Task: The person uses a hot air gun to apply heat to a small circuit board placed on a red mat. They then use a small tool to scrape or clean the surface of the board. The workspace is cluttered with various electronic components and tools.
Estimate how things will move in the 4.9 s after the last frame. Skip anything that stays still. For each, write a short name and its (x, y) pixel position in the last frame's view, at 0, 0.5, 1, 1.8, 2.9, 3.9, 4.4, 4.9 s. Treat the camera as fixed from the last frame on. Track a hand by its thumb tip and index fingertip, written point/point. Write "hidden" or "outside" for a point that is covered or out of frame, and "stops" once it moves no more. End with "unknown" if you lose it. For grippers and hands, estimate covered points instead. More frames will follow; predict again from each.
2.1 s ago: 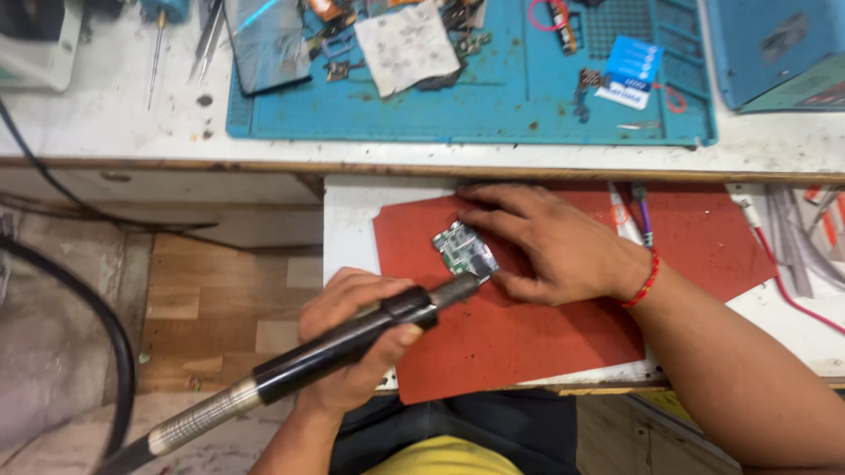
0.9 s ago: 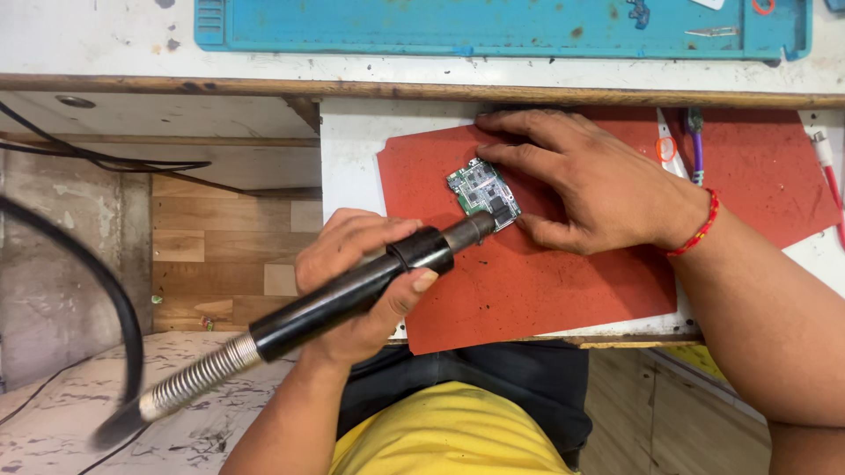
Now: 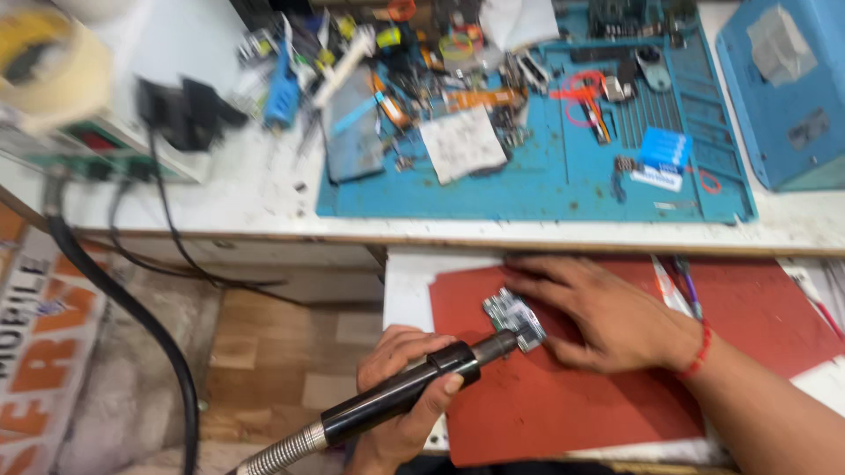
black hot air gun: (383, 401) (384, 405) (378, 394) (375, 384) (371, 381) (377, 389) (377, 395) (383, 397)
right hand: (551, 342)/(510, 275) (547, 341)/(505, 276) (544, 339)/(504, 274) (542, 338)/(504, 276) (547, 336)/(505, 277) (533, 346)/(503, 272) (541, 328)/(523, 278) (540, 320)/(529, 285)

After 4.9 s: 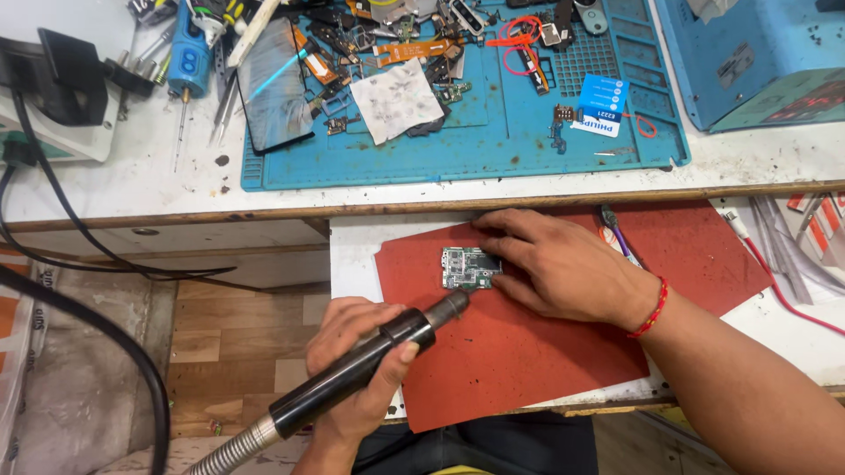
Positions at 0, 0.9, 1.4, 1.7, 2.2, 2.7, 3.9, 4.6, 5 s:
black hot air gun: (341, 377) (344, 375) (348, 374) (339, 355) (330, 359) (334, 367) (337, 379) (329, 363) (344, 384)
small green circuit board: (470, 268) (464, 282) (456, 279) (461, 284) (478, 279) stops
left hand: (407, 337)/(392, 309) (423, 349)/(405, 308) (421, 339)/(401, 303) (417, 327)/(395, 293) (415, 333)/(398, 303) (418, 340)/(399, 304) (412, 347)/(396, 310) (410, 342)/(392, 307) (414, 353)/(400, 316)

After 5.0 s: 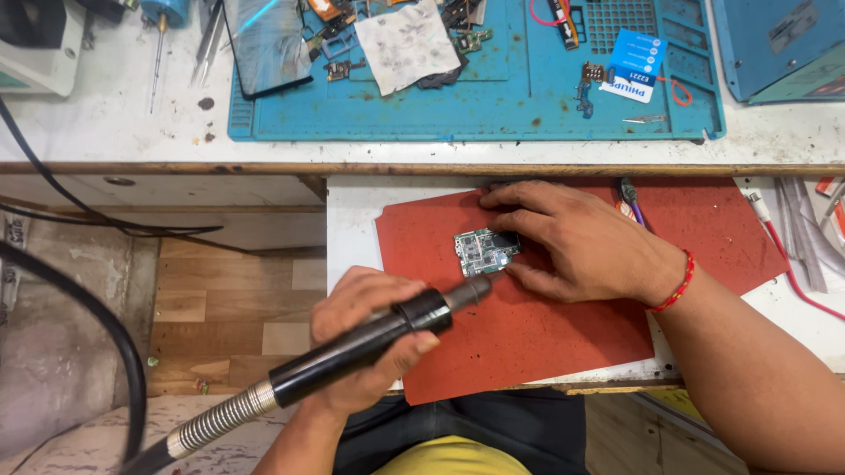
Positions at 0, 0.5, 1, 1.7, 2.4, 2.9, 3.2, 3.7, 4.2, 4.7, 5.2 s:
black hot air gun: (346, 354) (346, 350) (345, 348) (341, 351) (340, 341) (340, 338) (353, 345) (348, 356) (339, 344) (340, 333) (332, 331)
left hand: (424, 325)/(407, 283) (427, 327)/(409, 283) (421, 325)/(405, 283) (423, 321)/(405, 278) (424, 314)/(402, 268) (431, 319)/(407, 272) (441, 327)/(418, 276) (426, 322)/(404, 277) (414, 303)/(390, 265) (424, 307)/(401, 267) (422, 316)/(404, 276)
right hand: (518, 268)/(496, 223) (513, 268)/(493, 223) (515, 266)/(494, 220) (513, 267)/(494, 223) (506, 276)/(488, 222) (517, 268)/(497, 229) (516, 268)/(496, 233) (515, 268)/(526, 237) (525, 256)/(515, 223) (522, 271)/(494, 224) (515, 271)/(489, 223)

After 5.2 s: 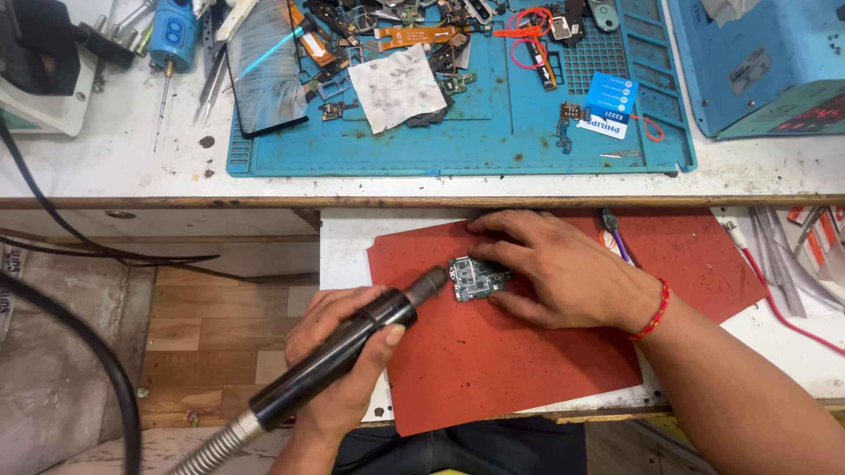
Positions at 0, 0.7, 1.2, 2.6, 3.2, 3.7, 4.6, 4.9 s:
black hot air gun: (322, 364) (326, 372) (339, 384) (336, 384) (298, 335) (309, 333) (317, 342) (317, 341)
small green circuit board: (478, 276) (477, 281) (475, 280) (462, 281) (461, 297) (458, 294) (460, 295) (464, 306)
left hand: (409, 347)/(392, 309) (417, 355)/(397, 308) (418, 358)/(398, 314) (411, 362)/(397, 315) (388, 326)/(380, 291) (395, 332)/(386, 290) (394, 335)/(392, 299) (398, 336)/(390, 303)
right hand: (500, 301)/(474, 255) (504, 303)/(474, 257) (502, 301)/(474, 258) (500, 293)/(486, 254) (493, 318)/(490, 274) (489, 315)/(488, 273) (489, 313)/(492, 273) (499, 316)/(490, 280)

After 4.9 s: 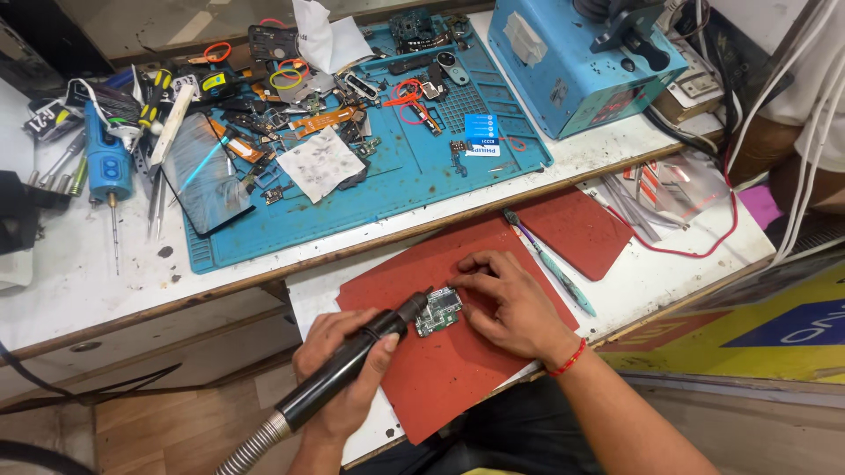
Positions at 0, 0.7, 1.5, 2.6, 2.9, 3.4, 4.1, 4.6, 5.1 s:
black hot air gun: (333, 373) (333, 415) (320, 396) (308, 358) (301, 355) (332, 367) (338, 337) (355, 349) (365, 398)
small green circuit board: (438, 310) (436, 312) (433, 314) (429, 309) (429, 305) (425, 294) (432, 298) (431, 303) (420, 306)
left hand: (399, 344)/(383, 322) (388, 356)/(381, 335) (388, 345)/(375, 323) (373, 339)/(356, 316) (374, 340)/(354, 315) (398, 359)/(382, 331) (398, 318)/(382, 302) (405, 326)/(384, 305) (374, 407)/(373, 371)
right hand: (468, 307)/(451, 281) (466, 314)/(454, 287) (460, 314)/(447, 287) (458, 310)/(450, 282) (457, 311)/(451, 276) (453, 347)/(455, 291) (458, 309)/(451, 275) (461, 308)/(451, 277) (453, 331)/(429, 294)

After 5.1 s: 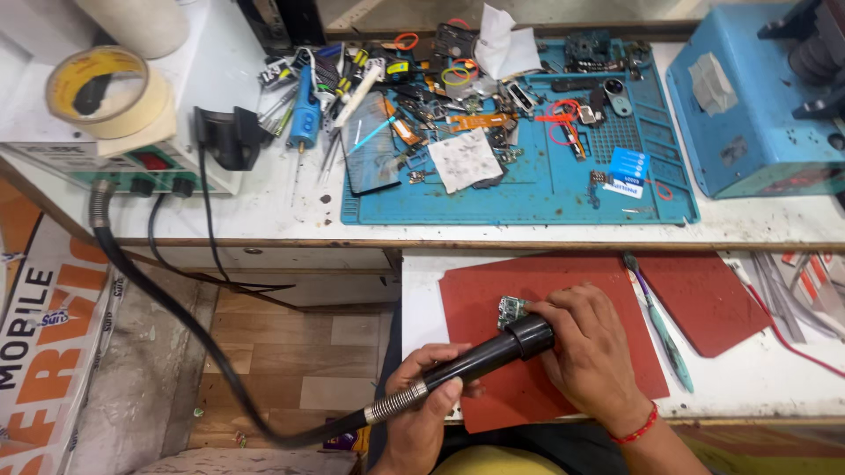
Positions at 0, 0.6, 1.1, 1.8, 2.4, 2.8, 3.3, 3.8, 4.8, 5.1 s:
black hot air gun: (469, 364) (201, 156) (269, 180) (269, 180) (269, 180) (269, 180) (269, 180) (269, 180) (269, 180) hidden
small green circuit board: (514, 311) (526, 318) (526, 318) (517, 318) (525, 318) (528, 321) (524, 320) stops
purple and teal toothbrush: (657, 321) (657, 321) (655, 306) (609, 346) (553, 348) (551, 349) (563, 323) (553, 338) (548, 325) (559, 322)
left hand: (455, 380)/(458, 351) (179, 175)/(206, 159) (309, 212)/(319, 221) (527, 341)/(502, 297) (515, 343)/(494, 308) stops
right hand: (539, 345)/(529, 303) (557, 365)/(584, 325) (636, 318)/(673, 286) (614, 366)/(605, 326) (571, 369)/(545, 319) (573, 365)/(549, 316) (578, 364)/(553, 315) (572, 375)/(538, 326) (575, 357)/(545, 310) (578, 374)/(544, 326)

